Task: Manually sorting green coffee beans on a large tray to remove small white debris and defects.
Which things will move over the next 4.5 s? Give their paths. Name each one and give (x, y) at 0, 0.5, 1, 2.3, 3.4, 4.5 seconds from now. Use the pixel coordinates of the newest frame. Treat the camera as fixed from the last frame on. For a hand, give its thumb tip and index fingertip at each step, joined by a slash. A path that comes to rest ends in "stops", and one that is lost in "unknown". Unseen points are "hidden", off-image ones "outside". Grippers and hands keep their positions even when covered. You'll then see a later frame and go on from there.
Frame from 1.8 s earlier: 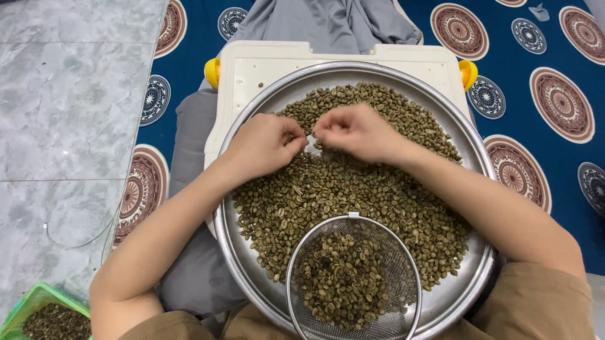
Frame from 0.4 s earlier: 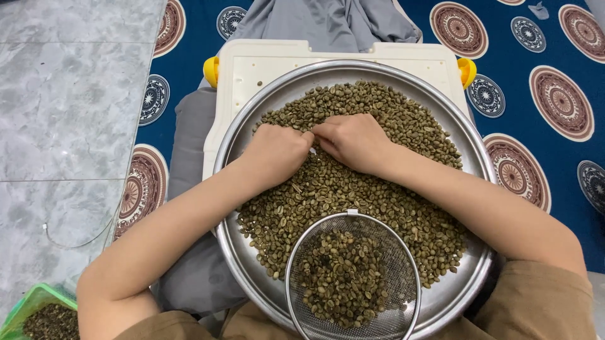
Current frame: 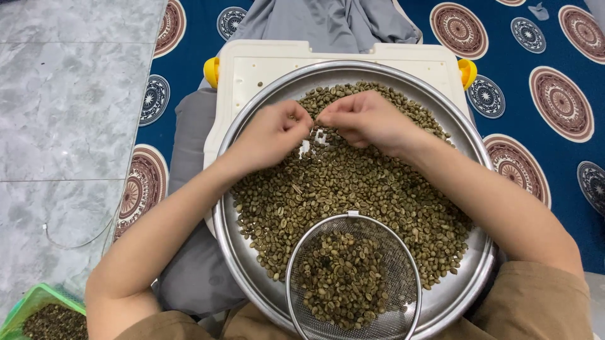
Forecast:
left hand: (302, 119)/(306, 129) (283, 118)/(276, 128) (357, 258)/(356, 288) (304, 118)/(308, 118) (316, 111)/(316, 111) (316, 122)/(311, 124)
right hand: (326, 117)/(321, 126) (352, 134)/(342, 145) (416, 315)/(379, 330) (337, 110)/(331, 112) (346, 101)/(336, 108) (340, 127)/(335, 127)

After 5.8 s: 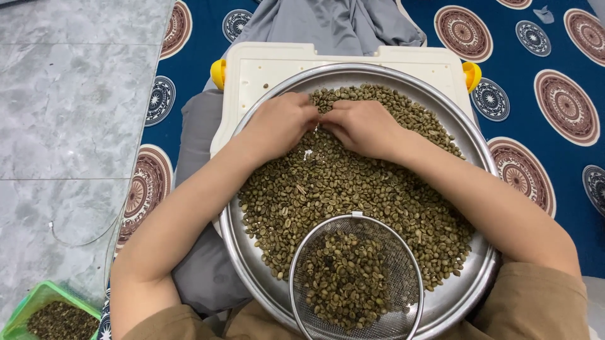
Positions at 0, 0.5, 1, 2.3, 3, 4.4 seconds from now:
left hand: (313, 119)/(314, 120) (313, 112)/(307, 120) (308, 93)/(310, 100) (291, 99)/(302, 103) (297, 129)/(298, 126) (303, 133)/(306, 134)
right hand: (330, 123)/(328, 123) (326, 127)/(329, 123) (350, 96)/(337, 97) (324, 121)/(315, 122) (336, 91)/(331, 94) (325, 136)/(321, 134)

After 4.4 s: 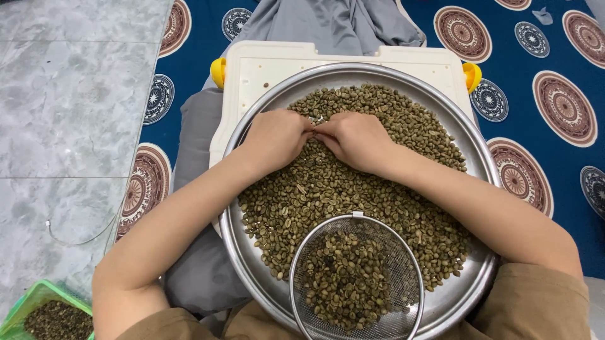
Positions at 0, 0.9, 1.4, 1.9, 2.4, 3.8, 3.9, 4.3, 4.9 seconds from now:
left hand: (303, 132)/(306, 133) (280, 93)/(285, 95) (289, 99)/(284, 106) (291, 112)/(286, 116) (292, 101)/(289, 105) (280, 109)/(283, 106) (272, 116)/(274, 115) (278, 123)/(277, 124) (277, 103)/(283, 109)
right hand: (325, 135)/(321, 133) (328, 133)/(326, 132) (320, 115)/(309, 108) (332, 110)/(328, 109) (312, 118)/(305, 116) (313, 119)/(312, 119) (309, 116)/(306, 118) (324, 95)/(309, 96) (309, 126)/(309, 125)

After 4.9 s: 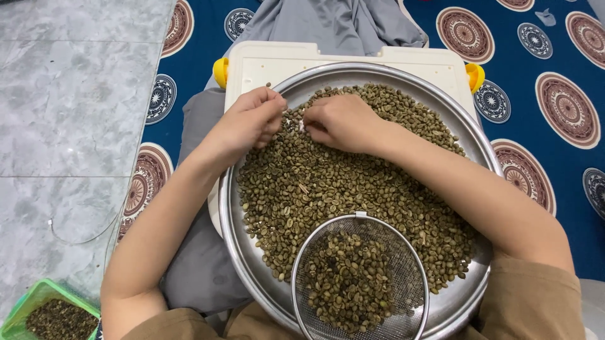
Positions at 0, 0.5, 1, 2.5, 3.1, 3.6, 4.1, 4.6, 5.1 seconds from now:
left hand: (280, 103)/(286, 109) (274, 112)/(282, 123) (273, 126)/(273, 134) (284, 125)/(290, 128) (294, 118)/(288, 118) (295, 108)/(300, 114) (274, 103)/(268, 109) (281, 117)/(280, 126) (273, 129)/(273, 130)
right hand: (312, 127)/(312, 126) (298, 121)/(288, 121) (294, 126)/(294, 125) (311, 116)/(311, 114) (327, 94)/(318, 101) (311, 125)/(309, 126) (318, 102)/(308, 108) (310, 104)/(309, 108) (300, 123)/(291, 126)

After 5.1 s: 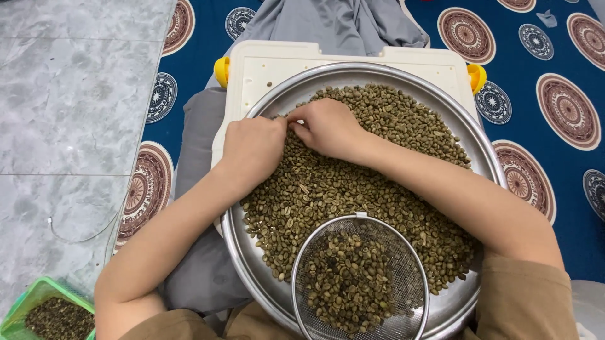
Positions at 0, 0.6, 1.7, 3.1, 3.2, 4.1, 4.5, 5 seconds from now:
left hand: (272, 129)/(273, 130) (273, 111)/(278, 123) (267, 129)/(271, 131) (284, 123)/(275, 120) (290, 131)/(288, 133) (306, 103)/(312, 110) (307, 133)/(308, 133) (313, 137)/(315, 135)
right hand: (299, 123)/(291, 126) (321, 138)/(317, 156) (296, 127)/(290, 127) (297, 126)/(302, 127) (307, 127)/(309, 129) (345, 128)/(339, 125) (340, 126)/(340, 123) (350, 113)/(343, 110)

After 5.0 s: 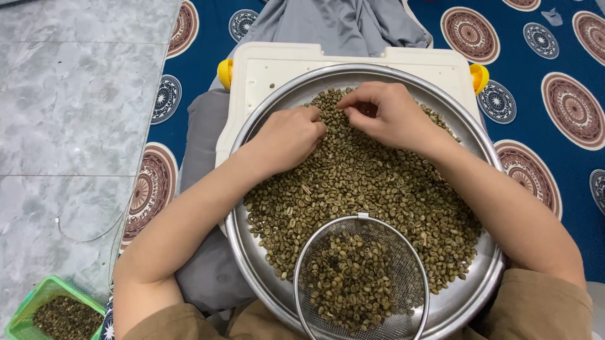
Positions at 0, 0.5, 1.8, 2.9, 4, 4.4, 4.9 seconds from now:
left hand: (314, 136)/(316, 135) (314, 128)/(312, 127) (319, 147)/(321, 153) (309, 143)/(307, 152) (307, 122)/(314, 134) (306, 132)/(313, 140) (309, 147)/(311, 144)
right hand: (350, 113)/(344, 110) (340, 130)/(335, 128) (345, 140)/(335, 138) (328, 161)/(324, 160) (334, 146)/(337, 144) (339, 128)/(328, 133) (327, 148)/(330, 144)

